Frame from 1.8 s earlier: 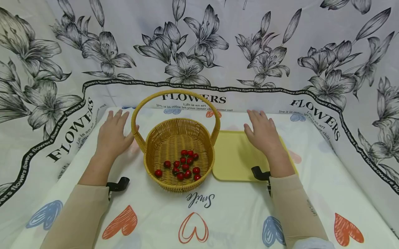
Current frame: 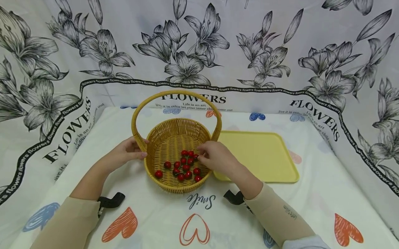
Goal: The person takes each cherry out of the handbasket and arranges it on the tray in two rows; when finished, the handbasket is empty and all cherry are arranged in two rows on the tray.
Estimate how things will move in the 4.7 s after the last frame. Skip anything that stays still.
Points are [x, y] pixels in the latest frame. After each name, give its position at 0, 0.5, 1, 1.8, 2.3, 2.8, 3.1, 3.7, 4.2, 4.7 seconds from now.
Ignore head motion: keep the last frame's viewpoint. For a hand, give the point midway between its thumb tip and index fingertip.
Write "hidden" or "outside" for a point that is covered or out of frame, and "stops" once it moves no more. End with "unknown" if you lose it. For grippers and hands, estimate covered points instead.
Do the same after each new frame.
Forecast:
red cherry: [196, 157] [195, 153] [195, 149] [229, 128] [225, 130] hidden hidden hidden hidden hidden
right hand: [193, 155] [191, 161] [189, 153] [222, 127] [215, 133] [209, 135] [211, 135] [213, 131] [221, 117] [222, 121]

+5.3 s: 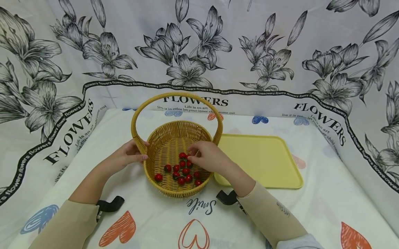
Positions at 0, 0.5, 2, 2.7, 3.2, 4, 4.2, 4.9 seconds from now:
red cherry: [188, 156] hidden [232, 123] [229, 131] [225, 138] stops
right hand: [183, 156] [183, 162] [228, 123] [225, 131] [220, 138] [223, 136] [225, 132] [228, 125]

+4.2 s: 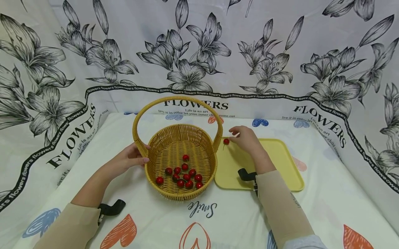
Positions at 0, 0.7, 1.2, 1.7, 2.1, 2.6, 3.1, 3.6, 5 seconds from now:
red cherry: [185, 158] [185, 158] [185, 158] [185, 158] [191, 154] [199, 150] [209, 144] [240, 127] [235, 141]
right hand: [226, 135] [227, 127] [194, 157] [179, 160] [183, 166] [181, 160] [202, 148] [234, 130] [230, 141]

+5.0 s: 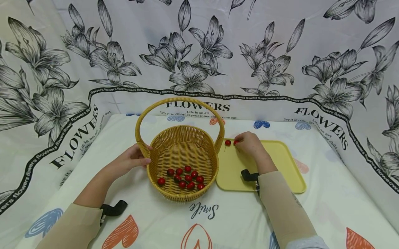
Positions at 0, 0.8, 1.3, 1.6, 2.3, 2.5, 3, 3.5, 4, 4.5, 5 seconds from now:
red cherry: [188, 169] [188, 169] [188, 169] [188, 169] [187, 167] [187, 162] [193, 149] [195, 148] [212, 139] [247, 123] [248, 137]
right hand: [232, 143] [231, 127] [212, 149] [193, 163] [181, 170] [181, 164] [186, 152] [189, 152] [207, 141] [243, 126] [245, 138]

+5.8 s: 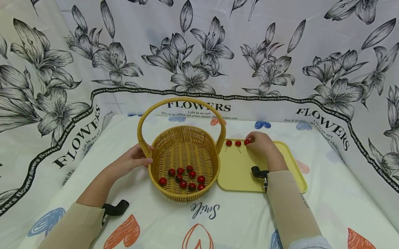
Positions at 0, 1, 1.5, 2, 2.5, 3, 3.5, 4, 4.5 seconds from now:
red cherry: [192, 174] [192, 174] [192, 174] [192, 174] [192, 174] [192, 175] [190, 163] [205, 148] [225, 136]
right hand: [244, 143] [241, 127] [226, 141] [196, 163] [189, 176] [190, 179] [186, 165] [203, 152] [223, 139]

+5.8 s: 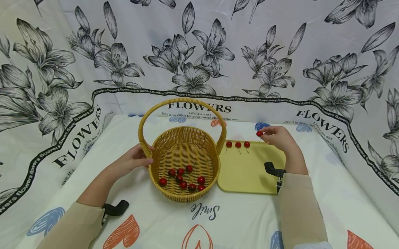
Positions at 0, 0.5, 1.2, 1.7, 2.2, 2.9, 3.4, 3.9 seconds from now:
red cherry: [259, 133] [256, 142] stops
right hand: [257, 135] [253, 143] [253, 146] [254, 143] [247, 132] [214, 156] [189, 169] [184, 172]

